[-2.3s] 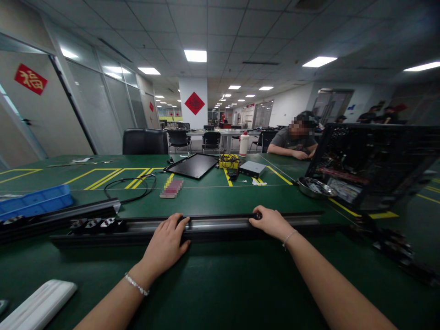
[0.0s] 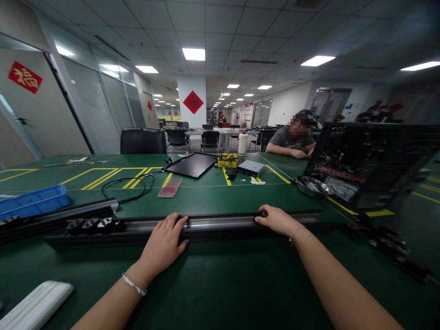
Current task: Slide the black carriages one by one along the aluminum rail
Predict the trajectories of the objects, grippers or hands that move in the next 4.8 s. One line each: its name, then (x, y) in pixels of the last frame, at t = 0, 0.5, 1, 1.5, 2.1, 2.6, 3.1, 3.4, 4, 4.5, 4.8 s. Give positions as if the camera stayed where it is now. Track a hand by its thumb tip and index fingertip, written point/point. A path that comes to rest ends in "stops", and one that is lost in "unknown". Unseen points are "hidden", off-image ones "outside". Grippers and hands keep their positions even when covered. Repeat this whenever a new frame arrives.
black carriage block: (263, 214) (265, 214) (268, 214) (273, 214) (276, 214) (267, 215) (275, 214) (277, 213) (281, 213) (283, 214) (285, 213)
right hand: (256, 218)/(259, 212) (258, 219)/(260, 212) (264, 219)/(262, 211) (270, 219)/(265, 212) (268, 218)/(268, 212) (257, 219)/(259, 212) (265, 218)/(268, 208) (267, 219)/(269, 208) (273, 219)/(272, 207) (273, 219)/(275, 212) (275, 218)/(276, 211)

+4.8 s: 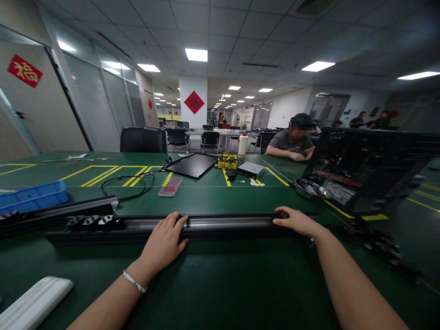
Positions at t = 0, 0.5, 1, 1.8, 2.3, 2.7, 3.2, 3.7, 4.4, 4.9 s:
black carriage block: (283, 215) (286, 215) (284, 215) (290, 216) (294, 217) (295, 217) (297, 217) (300, 216) (305, 215) (306, 216)
right hand: (274, 220)/(275, 213) (276, 220)/(275, 208) (278, 220)/(276, 208) (282, 219)/(283, 212) (284, 218)/(291, 210) (284, 217)/(290, 210) (286, 217)/(290, 211) (290, 217)/(292, 211) (295, 217)/(297, 208) (296, 218)/(298, 210)

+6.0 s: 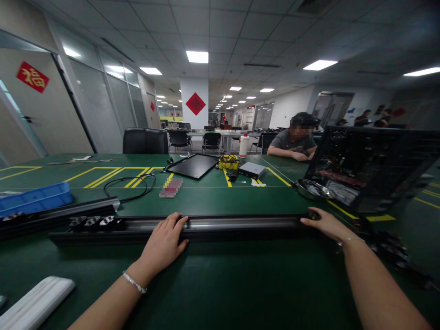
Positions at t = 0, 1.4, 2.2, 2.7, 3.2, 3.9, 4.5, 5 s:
black carriage block: (313, 216) (324, 216) (345, 220) (351, 224) hidden hidden hidden hidden
right hand: (300, 218)/(307, 210) (313, 216)/(317, 209) (332, 215)/(340, 218) (344, 223)/(351, 216) unknown

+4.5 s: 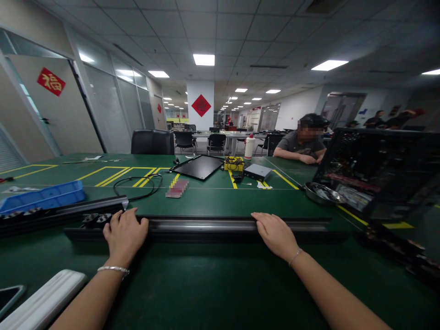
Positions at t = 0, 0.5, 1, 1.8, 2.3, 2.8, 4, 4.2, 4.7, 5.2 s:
black carriage block: (122, 217) (123, 216) (125, 217) (131, 219) (134, 221) (135, 220) (141, 222) (142, 222) (146, 221) (148, 221)
left hand: (142, 218)/(136, 211) (142, 217)/(131, 207) (133, 216)/(122, 212) (140, 214)/(133, 211) (144, 221)/(133, 210) (141, 223)/(136, 213) (143, 225)/(140, 210) (142, 225)/(141, 211) (146, 227)/(146, 215) (147, 225)/(146, 218)

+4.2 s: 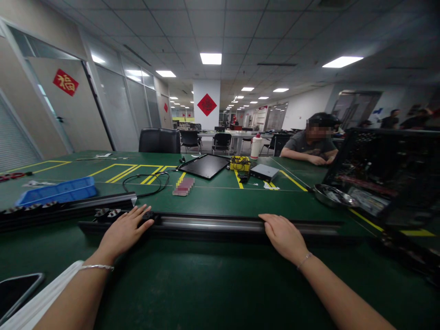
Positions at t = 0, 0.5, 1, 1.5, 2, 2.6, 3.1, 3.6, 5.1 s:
black carriage block: (151, 218) (154, 218) (156, 217) (157, 217) (158, 217) (160, 217) (160, 218) (161, 218) (165, 218)
left hand: (151, 221)/(150, 207) (155, 223)/(155, 212) (155, 221)/(154, 214) (157, 223)/(154, 215) (158, 224)/(156, 214) (156, 227)/(157, 217) (156, 227)/(157, 216) (158, 229)/(159, 215) (163, 232)/(165, 214)

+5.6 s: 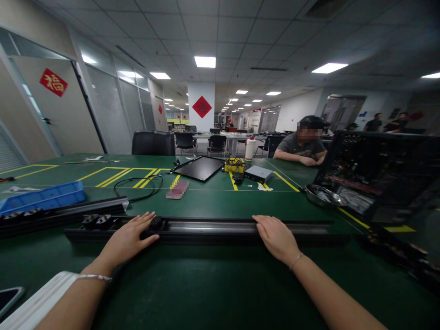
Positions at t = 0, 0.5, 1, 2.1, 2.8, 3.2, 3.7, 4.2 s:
black carriage block: (158, 224) (159, 223) (163, 222) (172, 224) (178, 224) stops
left hand: (158, 238)/(157, 218) (160, 236)/(156, 215) (163, 238)/(160, 217) (173, 240)/(169, 217) (181, 240)/(175, 217) stops
right hand: (258, 224)/(252, 218) (253, 230)/(251, 216) (251, 237)/(249, 217) unknown

